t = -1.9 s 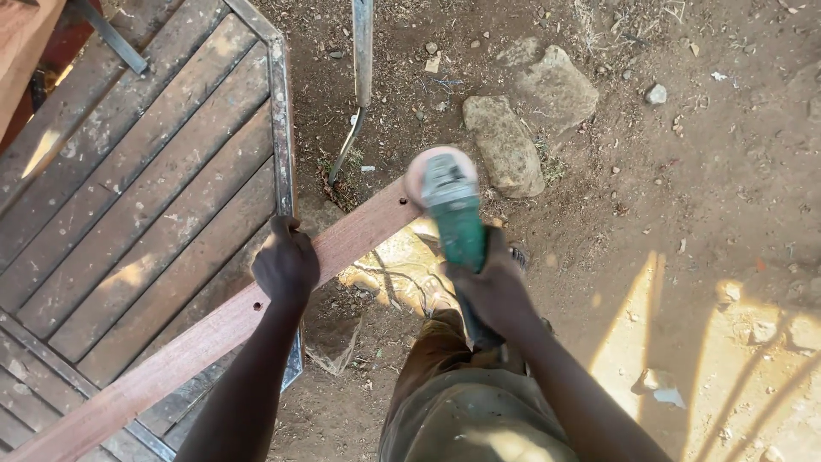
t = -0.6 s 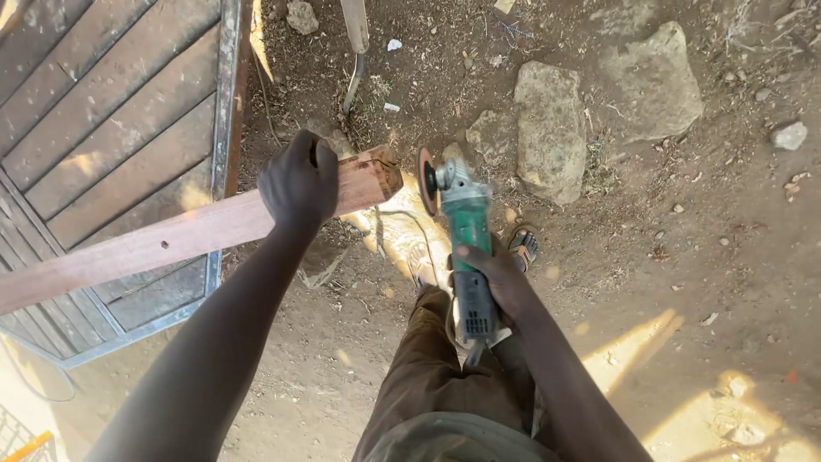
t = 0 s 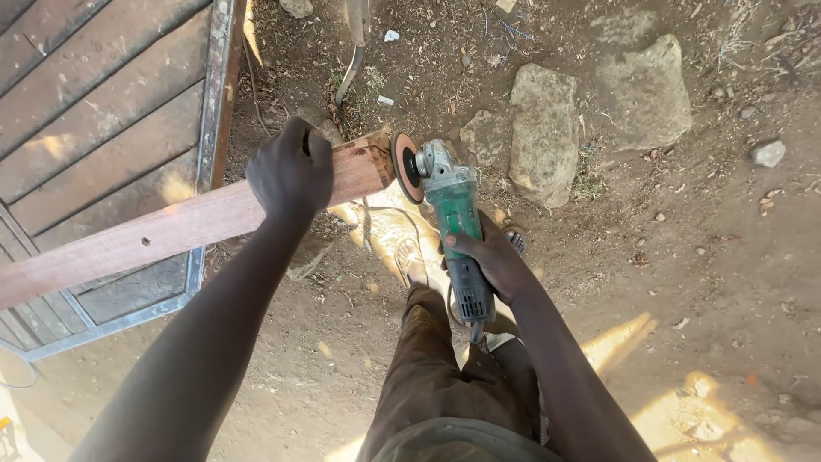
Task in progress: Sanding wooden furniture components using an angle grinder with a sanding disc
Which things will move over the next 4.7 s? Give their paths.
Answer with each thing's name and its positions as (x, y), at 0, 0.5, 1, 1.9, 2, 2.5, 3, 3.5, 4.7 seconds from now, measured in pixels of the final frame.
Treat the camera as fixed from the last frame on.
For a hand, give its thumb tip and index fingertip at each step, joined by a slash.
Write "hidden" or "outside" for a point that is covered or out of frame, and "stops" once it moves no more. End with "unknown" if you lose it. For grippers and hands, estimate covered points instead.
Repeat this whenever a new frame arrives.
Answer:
green angle grinder with sanding disc: (458, 223) (458, 194) (462, 194) (487, 247) (478, 245) (466, 286) (464, 284) (493, 313) (465, 255)
long curved wooden piece with drilled holes: (180, 228) (168, 231) (164, 232) (177, 248) (179, 252) (166, 259) (165, 258) (170, 258) (185, 251)
left hand: (315, 137)/(315, 147) (310, 134)/(312, 142) (311, 132)/(312, 141) (323, 163)/(323, 170) (331, 178)/(329, 183) (326, 184)/(325, 191) (324, 183)/(326, 192) (316, 186)/(326, 195) (324, 185)/(329, 190)
right hand: (440, 242)/(445, 224) (445, 215)/(446, 180) (448, 214)/(452, 183) (473, 271)/(476, 242) (466, 267)/(469, 234) (460, 333)/(476, 283) (467, 330)/(482, 272) (482, 341)/(489, 292) (447, 276)/(453, 253)

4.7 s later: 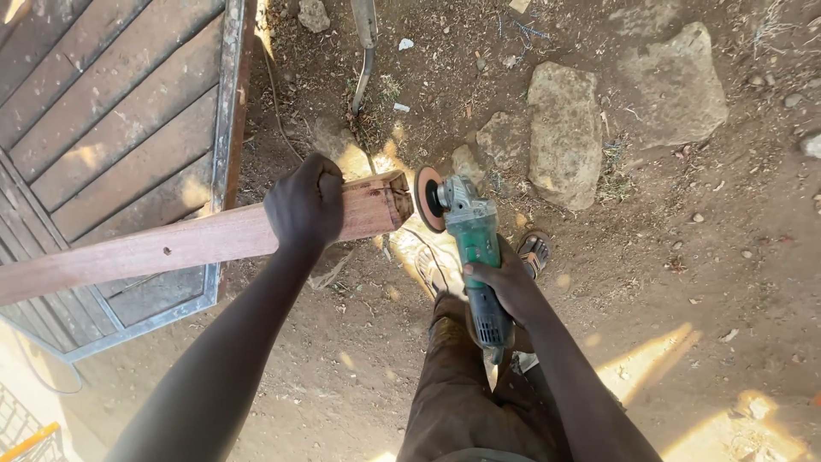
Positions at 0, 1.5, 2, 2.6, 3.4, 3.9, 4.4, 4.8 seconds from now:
green angle grinder with sanding disc: (477, 249) (483, 265) (486, 272) (495, 286) (473, 249) (528, 306) (500, 364) (408, 370)
long curved wooden piece with drilled holes: (192, 243) (198, 245) (199, 245) (201, 246) (187, 251) (158, 262) (107, 281) (125, 271)
left hand: (330, 178)/(336, 183) (328, 174)/(334, 182) (327, 176)/(334, 185) (327, 177)/(332, 186) (327, 177)/(330, 187) (320, 171)/(323, 182) (231, 195)/(250, 206) (198, 211)/(203, 222)
right hand: (458, 270)/(465, 248) (472, 285)/(478, 246) (477, 297)/(478, 259) (481, 302)/(485, 280) (455, 276)/(460, 241) (518, 325)/(520, 299) (471, 388)/(501, 357) (375, 390)/(428, 378)

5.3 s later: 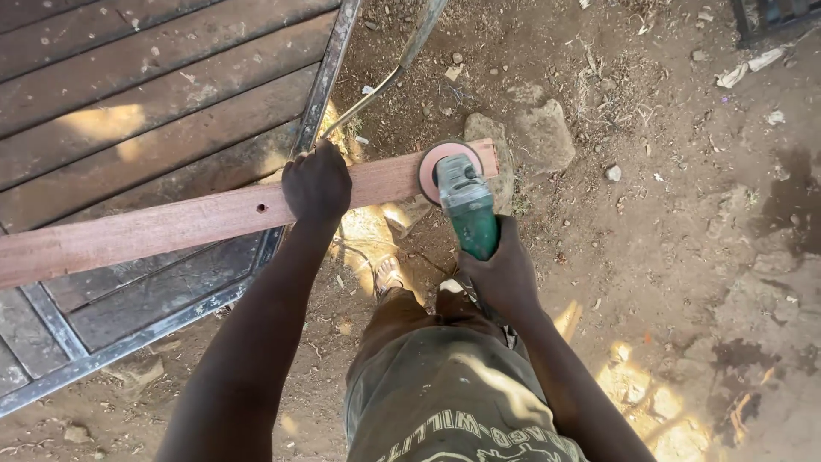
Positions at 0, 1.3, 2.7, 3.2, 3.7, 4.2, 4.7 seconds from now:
green angle grinder with sanding disc: (472, 222) (530, 225) (520, 210) (460, 190) (543, 165) (454, 175) (561, 193)
long curved wooden piece with drilled holes: (231, 213) (226, 222) (227, 224) (224, 224) (227, 228) (232, 224) (213, 226)
right hand: (459, 253)/(488, 223) (506, 245)/(534, 235) (501, 239)/(531, 218) (446, 221)/(478, 193) (517, 181)/(548, 173) (440, 204)/(474, 173) (538, 202)/(564, 204)

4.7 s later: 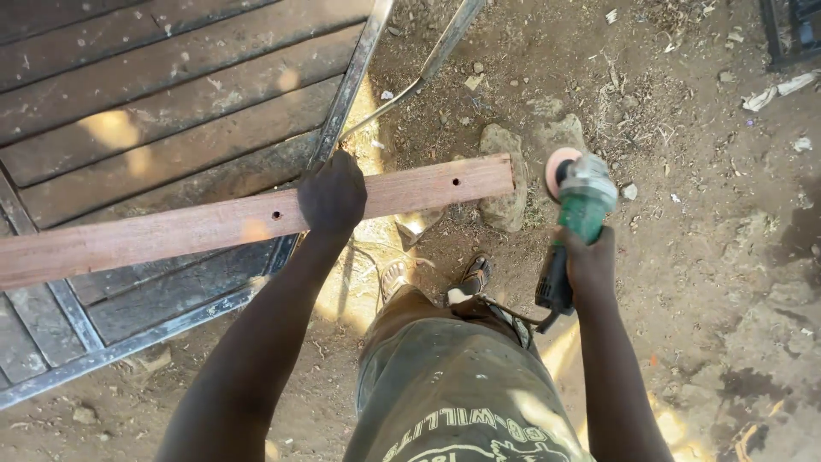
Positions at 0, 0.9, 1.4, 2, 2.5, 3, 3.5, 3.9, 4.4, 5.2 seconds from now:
green angle grinder with sanding disc: (579, 219) (558, 249) (576, 264) (618, 255) (575, 291) (424, 374) (249, 398) (15, 370) outside outside
long curved wooden piece with drilled holes: (231, 223) (197, 208) (148, 212) stops
left hand: (354, 162)/(347, 174) (404, 195)/(373, 174) (557, 322)/(540, 287) (630, 315)/(604, 285) (597, 366)/(562, 330) outside/(348, 424) (262, 449)/(271, 418) (103, 454)/(161, 442) outside outside
right hand: (555, 227)/(581, 230) (557, 249)/(541, 253) (573, 253)/(551, 257) (606, 245)/(584, 253) (566, 271)/(556, 281) (424, 371)/(408, 373) (243, 406)/(240, 402) (0, 377)/(28, 380) outside outside

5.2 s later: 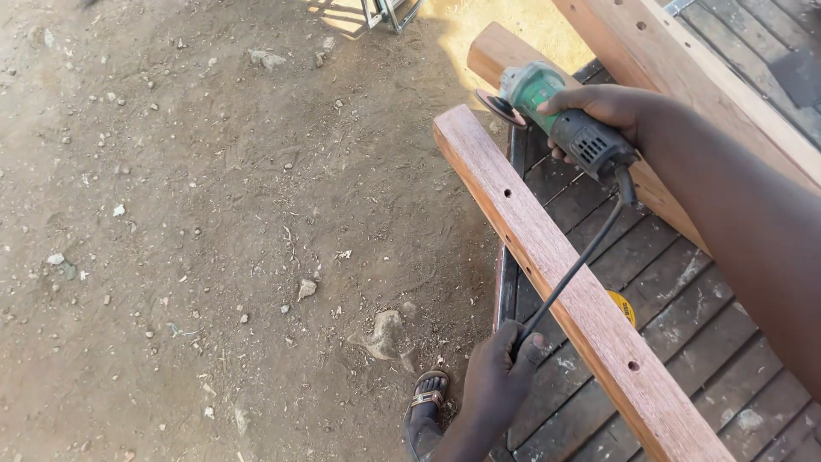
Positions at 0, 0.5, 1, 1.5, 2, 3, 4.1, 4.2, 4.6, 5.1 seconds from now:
green angle grinder with sanding disc: (554, 110) (535, 107) (549, 129) (624, 214) (752, 366) outside outside outside outside outside
long curved wooden piece with drilled holes: (597, 327) (597, 327) (597, 327) (597, 327) (597, 327) (597, 327) outside outside outside outside
left hand: (542, 336)/(520, 362) (521, 319)/(518, 329) (523, 327)/(521, 338) (580, 393)/(571, 402) outside outside outside outside outside outside
right hand: (543, 111)/(549, 140) (517, 107)/(527, 127) (530, 129)/(540, 147) (608, 217)/(615, 236) (725, 387)/(727, 360) outside outside outside outside outside

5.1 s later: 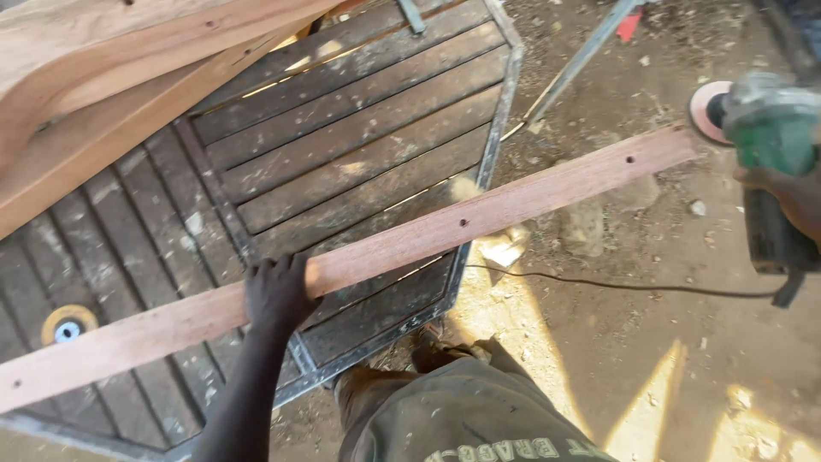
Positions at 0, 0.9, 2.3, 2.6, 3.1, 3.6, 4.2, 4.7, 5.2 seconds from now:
green angle grinder with sanding disc: (774, 154) (676, 269) (27, 416) outside outside outside outside (136, 306) (269, 260)
long curved wooden piece with drilled holes: (276, 289) (268, 240) (96, 377) stops
left hand: (322, 299)/(304, 262) (230, 253)/(241, 216) (99, 430)/(143, 398) outside outside outside outside/(35, 362) (156, 298)/(214, 297) (314, 273)/(354, 288)
right hand: (736, 171)/(753, 144) (676, 273)/(653, 276) (13, 443)/(42, 414) outside outside outside (5, 398)/(43, 361) (116, 339)/(162, 294) (253, 281)/(287, 251)

